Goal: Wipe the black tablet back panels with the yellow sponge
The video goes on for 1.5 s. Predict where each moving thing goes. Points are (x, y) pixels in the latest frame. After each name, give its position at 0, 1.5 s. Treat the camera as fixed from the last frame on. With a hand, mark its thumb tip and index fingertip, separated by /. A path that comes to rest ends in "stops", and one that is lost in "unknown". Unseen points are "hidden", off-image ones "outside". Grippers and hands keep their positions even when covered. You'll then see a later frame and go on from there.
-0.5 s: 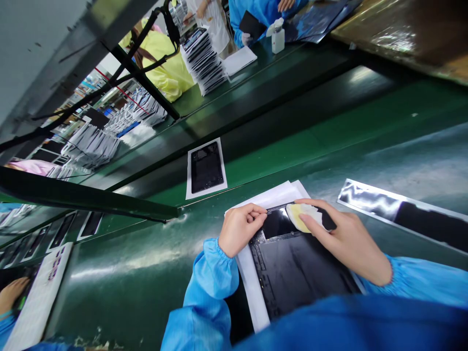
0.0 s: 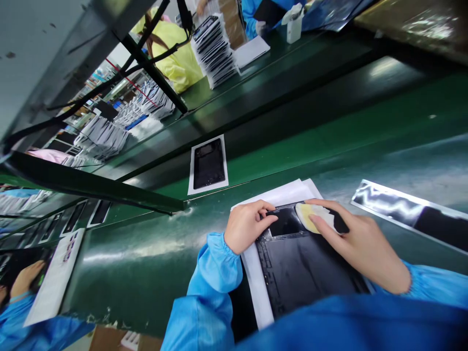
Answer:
yellow sponge with white wrap: (312, 216) (274, 216)
left hand: (273, 218)/(274, 212) (261, 236)/(272, 226)
right hand: (313, 216)/(304, 203) (272, 214)/(267, 207)

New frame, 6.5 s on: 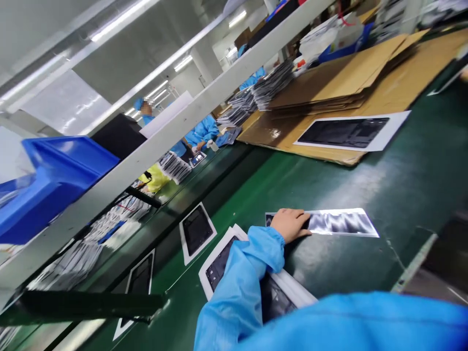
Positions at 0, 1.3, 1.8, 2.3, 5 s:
yellow sponge with white wrap: hidden hidden hidden (364, 249) (237, 246)
glossy strip of black film patches: (325, 222) (321, 224) (313, 228) (312, 228) (303, 231)
left hand: (313, 234)/(310, 217) (308, 225)/(309, 231) (311, 229)/(306, 240) (302, 227)/(303, 231) (219, 262)/(221, 262)

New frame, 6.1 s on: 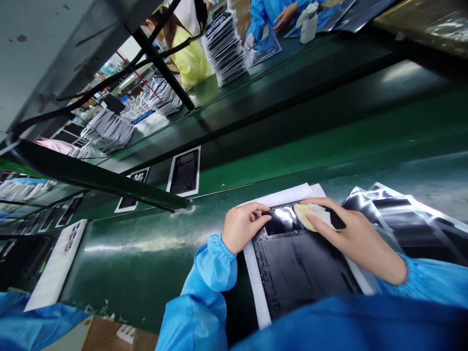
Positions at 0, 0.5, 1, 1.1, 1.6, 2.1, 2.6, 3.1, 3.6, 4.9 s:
yellow sponge with white wrap: (311, 216) (310, 217) (310, 216) (311, 216) (312, 211) (350, 211) (340, 229) (334, 233) (337, 237) (361, 243)
black tablet back panel on white sheet: (303, 265) (303, 265) (303, 265) (303, 265) (303, 265) (303, 265) (303, 265) (303, 265) (303, 265) (318, 241)
left hand: (267, 217)/(269, 212) (269, 218)/(270, 212) (260, 231)/(270, 222) (256, 229)/(267, 218) (255, 238)/(274, 233) (289, 234)/(303, 226) (279, 202)/(279, 205) (296, 210)/(291, 186) (285, 214)/(299, 211) (263, 190)/(245, 166)
right hand: (307, 215)/(300, 206) (307, 215)/(302, 207) (309, 215)/(302, 206) (310, 214)/(304, 206) (300, 210)/(295, 203) (350, 208)/(341, 197) (347, 217)/(324, 212) (335, 219)/(314, 212) (334, 221)/(317, 219) (370, 230)/(341, 213)

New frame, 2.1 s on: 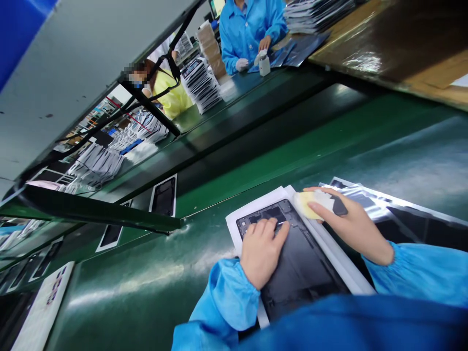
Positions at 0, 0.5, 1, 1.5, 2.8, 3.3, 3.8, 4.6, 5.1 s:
yellow sponge with white wrap: (313, 204) (310, 221) (306, 225) (309, 228) (325, 228) (385, 252) (452, 277) (433, 303) (392, 283)
black tablet back panel on white sheet: (292, 261) (292, 261) (292, 261) (292, 261) (295, 234) (230, 171) (203, 182) stops
glossy strip of black film patches: (391, 222) (391, 222) (391, 222) (391, 222) (391, 222) (391, 222) (413, 243) (439, 257) hidden
small black film patch: hidden hidden hidden hidden hidden hidden hidden (412, 248) (392, 217)
left hand: (273, 234)/(284, 224) (263, 207)/(263, 210) (278, 212)/(269, 191) (268, 216)/(279, 212) (243, 198)/(227, 180) (214, 177)/(213, 186) (237, 170)/(233, 164) (422, 269)/(396, 229) (397, 227)/(389, 226)
right hand: (310, 201)/(306, 194) (310, 209)/(298, 209) (302, 212)/(291, 210) (302, 214)/(294, 216) (325, 216)/(309, 207) unknown

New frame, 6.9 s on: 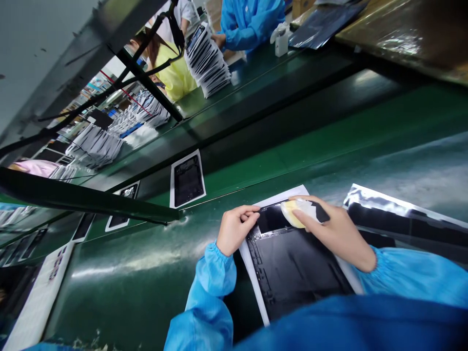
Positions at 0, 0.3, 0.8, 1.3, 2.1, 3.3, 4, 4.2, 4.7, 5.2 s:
yellow sponge with white wrap: (298, 213) (297, 213) (297, 214) (297, 214) (297, 214) (295, 215) (295, 214) (292, 214) (289, 214) (331, 212)
left hand: (256, 215)/(260, 210) (257, 216)/(260, 211) (257, 216)/(260, 211) (257, 216)/(260, 211) (256, 216)/(260, 211) (258, 217)/(262, 212) (252, 229)/(259, 220) (252, 235)/(264, 228) (246, 233)/(262, 222) (281, 223)/(288, 214)
right hand: (294, 210)/(290, 201) (292, 211)/(289, 201) (292, 211)/(289, 203) (293, 211)/(288, 203) (292, 212)/(288, 204) (291, 213)/(287, 204) (292, 213)/(288, 204) (281, 213)/(278, 204) (288, 211)/(283, 206) (330, 203)/(322, 201)

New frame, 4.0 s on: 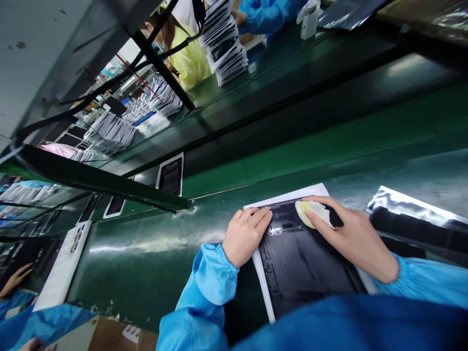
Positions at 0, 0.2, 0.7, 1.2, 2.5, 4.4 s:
yellow sponge with white wrap: (312, 214) (309, 213) (305, 212) (353, 214) hidden hidden
black tablet back panel on white sheet: (309, 263) (309, 263) (309, 263) (309, 263) (347, 215) (205, 173)
small black film patch: (287, 215) (287, 215) (287, 215) (287, 215) (366, 163) hidden
left hand: (262, 225)/(270, 216) (262, 231)/(275, 224) (256, 228)/(274, 218) (294, 221)/(303, 213) (290, 212)/(286, 191) (407, 296)/(402, 260)
right hand: (309, 212)/(304, 202) (297, 211)/(293, 202) (304, 209)/(298, 203) (355, 204)/(343, 202) unknown

